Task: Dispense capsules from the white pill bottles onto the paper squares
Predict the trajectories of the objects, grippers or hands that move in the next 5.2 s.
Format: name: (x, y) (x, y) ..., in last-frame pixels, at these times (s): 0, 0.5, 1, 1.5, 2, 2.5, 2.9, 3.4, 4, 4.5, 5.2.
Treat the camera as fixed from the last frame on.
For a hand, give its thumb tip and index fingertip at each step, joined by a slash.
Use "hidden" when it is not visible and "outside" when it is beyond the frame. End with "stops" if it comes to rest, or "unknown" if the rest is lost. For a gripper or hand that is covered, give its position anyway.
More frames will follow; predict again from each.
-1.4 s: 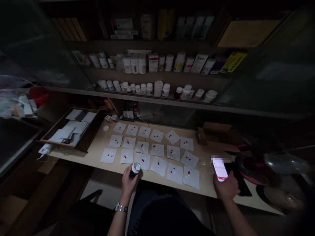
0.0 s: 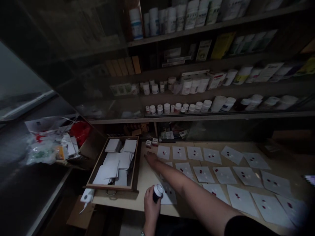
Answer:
dark pill bottle: (157, 194) (162, 185) (171, 183) (168, 189) (167, 187) (170, 189) (168, 190) (170, 193) (159, 174) (146, 151) (148, 150)
white bottle cap: hidden (169, 176) (179, 181) (176, 190) (172, 184) (175, 188) (173, 188) (175, 192) (160, 171) (146, 148) (146, 149)
left hand: (157, 197)/(155, 185) (167, 188)/(162, 178) (177, 189)/(173, 176) (175, 199)/(173, 184) (173, 194)/(169, 181) (175, 197)/(172, 184) (174, 196)/(170, 183) (177, 200)/(173, 187) (163, 176)/(160, 170) (150, 150)/(146, 149) (176, 185)/(175, 180)

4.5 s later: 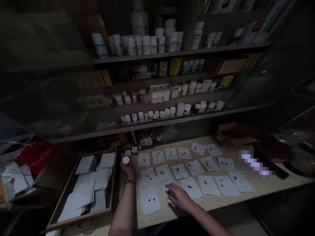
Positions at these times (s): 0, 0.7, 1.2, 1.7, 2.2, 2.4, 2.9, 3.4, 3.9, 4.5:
left hand: (131, 160)/(126, 160) (157, 190)/(157, 185) (189, 187)/(188, 183) (209, 186)/(207, 181) (206, 185)/(204, 181) (204, 186)/(202, 181) (202, 191)/(199, 187) (201, 190)/(199, 186) (199, 200)/(195, 196) (200, 213)/(196, 208)
right hand: (170, 198)/(164, 187) (177, 181)/(171, 172) (210, 179)/(203, 174) (273, 182)/(269, 178) (268, 182)/(263, 177) (269, 180)/(264, 177) (267, 180)/(262, 177) (266, 179)/(262, 177) (266, 178)/(263, 178) (264, 176)/(263, 178)

